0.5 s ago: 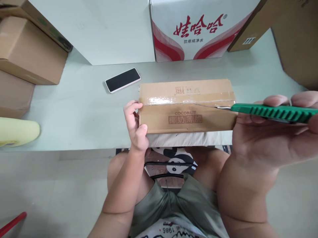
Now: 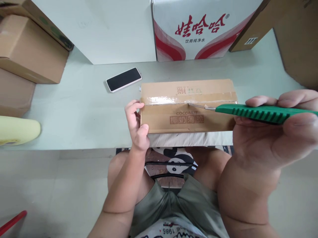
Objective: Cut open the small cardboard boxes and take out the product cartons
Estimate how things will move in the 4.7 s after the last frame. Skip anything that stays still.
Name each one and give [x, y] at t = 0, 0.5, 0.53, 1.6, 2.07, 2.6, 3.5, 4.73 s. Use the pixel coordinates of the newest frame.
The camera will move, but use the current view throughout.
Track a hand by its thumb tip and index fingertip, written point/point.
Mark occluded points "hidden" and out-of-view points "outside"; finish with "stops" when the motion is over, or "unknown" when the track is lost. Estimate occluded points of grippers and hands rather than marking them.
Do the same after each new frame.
brown cardboard box with coconut print: [188, 106] [189, 106] [189, 106] [189, 110] [185, 117] [190, 115] [195, 123] [194, 123]
green utility knife: [258, 113] [263, 111] [263, 111] [265, 118] [234, 99] [252, 98] [252, 98] hidden
left hand: [149, 128]/[142, 107] [148, 128]/[141, 107] [148, 128]/[140, 106] [148, 129]/[141, 111] [142, 139]/[140, 130] unknown
right hand: [302, 111]/[275, 110] [306, 106]/[292, 112] [304, 106]/[295, 111] [241, 114]/[255, 107] [211, 113]/[212, 111] [263, 129]/[239, 116] [270, 122]/[244, 143] [264, 138]/[221, 135]

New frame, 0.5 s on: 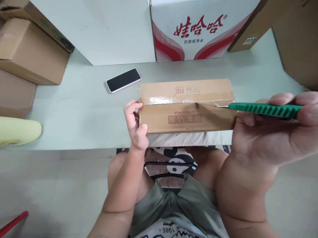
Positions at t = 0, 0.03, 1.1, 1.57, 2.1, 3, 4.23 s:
brown cardboard box with coconut print: [187, 106] [187, 106] [187, 110] [184, 116] [188, 115] [193, 122] [192, 123]
green utility knife: [258, 110] [259, 110] [262, 117] [232, 99] [248, 98] [248, 98] hidden
left hand: [147, 127]/[140, 107] [147, 127]/[139, 107] [147, 128]/[140, 111] [141, 139]/[139, 129] unknown
right hand: [300, 105]/[287, 111] [299, 105]/[290, 110] [239, 113]/[253, 106] [210, 113]/[211, 111] [259, 128]/[236, 116] [266, 121]/[242, 142] [260, 137]/[219, 134]

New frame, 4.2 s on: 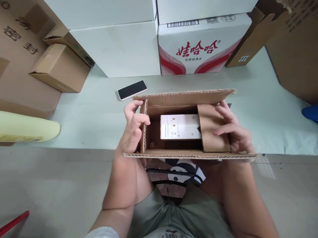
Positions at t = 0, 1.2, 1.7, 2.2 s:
brown cardboard box with coconut print: [186, 127] [189, 131] [192, 129] [192, 122]
left hand: [138, 134]/[148, 125] [135, 134]/[141, 125] [128, 135]/[137, 125] [117, 135]/[134, 126]

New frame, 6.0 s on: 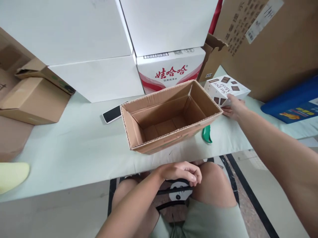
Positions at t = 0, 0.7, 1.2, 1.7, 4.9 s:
brown cardboard box with coconut print: [169, 118] [169, 118] [169, 118] [169, 118] [155, 143]
white Super Meal carton: [227, 90] [224, 77] [233, 67] [239, 62] [206, 69]
left hand: [199, 183]/[197, 182] [194, 159]/[198, 162] [200, 161]/[202, 163] [201, 157]/[205, 161] [108, 151]/[119, 138]
right hand: [224, 94]/[230, 98] [222, 84]/[222, 88] [217, 80]/[229, 85] [227, 74]/[225, 77] [183, 174]/[188, 125]

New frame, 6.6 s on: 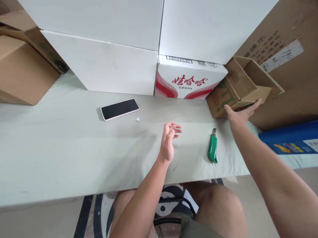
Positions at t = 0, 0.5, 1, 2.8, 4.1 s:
brown cardboard box with coconut print: [241, 87] [236, 82] [235, 90] stops
small plain brown cardboard box: [25, 71] [25, 71] [25, 71] [40, 79] [181, 137]
left hand: [173, 128]/[175, 126] [176, 130]/[182, 131] [161, 131]/[169, 135] [34, 151]/[37, 158] [158, 143]/[154, 129]
right hand: [225, 104]/[259, 101] [225, 103]/[249, 87] [200, 113]/[191, 99] [29, 103]/[36, 91] [210, 150]/[212, 134]

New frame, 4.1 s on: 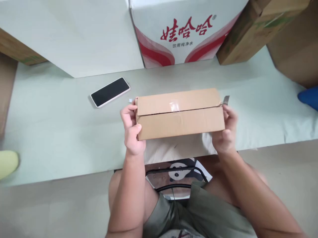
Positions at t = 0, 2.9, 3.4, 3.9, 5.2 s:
green utility knife: [226, 100] [253, 149] hidden hidden [247, 112]
small plain brown cardboard box: [180, 114] [199, 126] [200, 125] [191, 126] [165, 121]
left hand: [140, 126]/[136, 110] [163, 140]/[155, 120] [137, 141]/[164, 129] [152, 155]/[167, 139] [223, 149]/[198, 139]
right hand: [214, 125]/[218, 105] [276, 157]/[272, 151] unknown

